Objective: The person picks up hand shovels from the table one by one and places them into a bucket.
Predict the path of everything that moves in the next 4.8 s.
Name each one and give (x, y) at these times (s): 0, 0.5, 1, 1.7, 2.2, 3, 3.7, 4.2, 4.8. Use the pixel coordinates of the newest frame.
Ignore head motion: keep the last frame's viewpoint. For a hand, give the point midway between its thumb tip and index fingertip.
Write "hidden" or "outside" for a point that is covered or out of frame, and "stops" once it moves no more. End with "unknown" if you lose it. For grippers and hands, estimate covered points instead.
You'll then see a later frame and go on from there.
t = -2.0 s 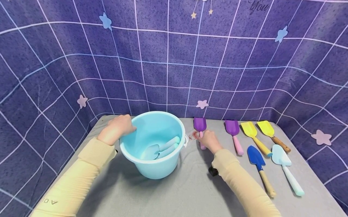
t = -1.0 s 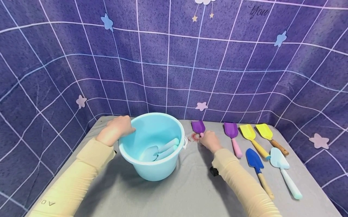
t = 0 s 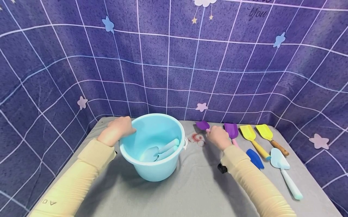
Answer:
purple shovel with pink handle: (207, 129) (210, 123) (211, 116) (205, 110) (191, 109) (173, 127) (164, 138) (159, 146) (158, 150)
right hand: (207, 132) (210, 126) (213, 121) (209, 114) (198, 111) (181, 126) (170, 134) (162, 144) (159, 149)

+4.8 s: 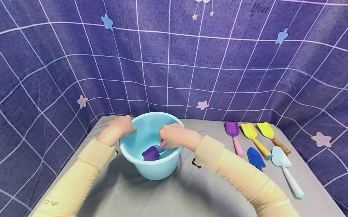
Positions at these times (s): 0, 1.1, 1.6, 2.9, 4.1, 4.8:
right hand: (159, 148) (156, 150) (157, 151) (173, 134) (229, 127) (237, 132)

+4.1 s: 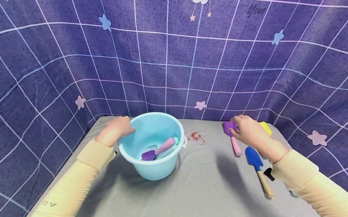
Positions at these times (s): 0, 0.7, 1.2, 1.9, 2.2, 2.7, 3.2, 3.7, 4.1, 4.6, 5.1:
purple shovel with pink handle: (233, 137) (233, 137) (233, 137) (235, 135) (235, 136) (235, 135) (239, 135) (241, 131) (241, 129) (239, 122) (230, 116)
right hand: (227, 126) (234, 132) (233, 142) (231, 144) (231, 143) (232, 142) (234, 141) (237, 137) (238, 135) (238, 129) (233, 122)

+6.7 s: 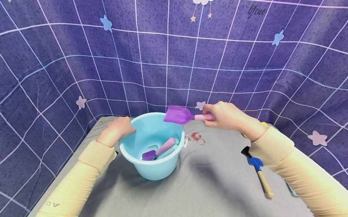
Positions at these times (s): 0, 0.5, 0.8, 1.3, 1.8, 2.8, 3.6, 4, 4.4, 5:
purple shovel with pink handle: (194, 118) (182, 128) (176, 134) (168, 142) (162, 148) (157, 152) stops
right hand: (202, 118) (191, 128) (183, 133) (173, 138) (165, 145) (159, 151) (157, 151) (159, 148) (164, 145) (175, 135)

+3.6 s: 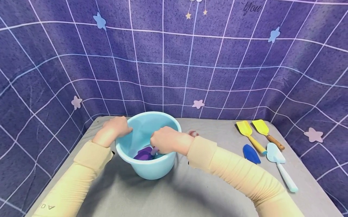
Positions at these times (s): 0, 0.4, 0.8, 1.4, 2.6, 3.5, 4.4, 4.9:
dark blue trowel with wooden handle: (254, 159) (254, 159) (254, 159) (254, 159) (254, 159) (254, 159) (254, 159) (257, 165)
right hand: (153, 151) (156, 148) (160, 145) (171, 134) (214, 129) (245, 154) (256, 173) (256, 177)

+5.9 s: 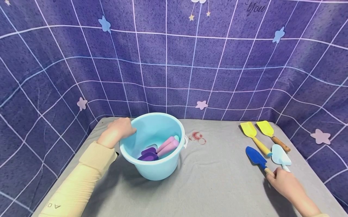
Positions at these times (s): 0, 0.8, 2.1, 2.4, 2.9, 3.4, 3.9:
dark blue trowel with wooden handle: (265, 168) (264, 162) (251, 132) (248, 125) (237, 112) (225, 102) (208, 100)
right hand: (267, 176) (268, 170) (256, 139) (255, 132) (243, 117) (232, 106) (215, 103)

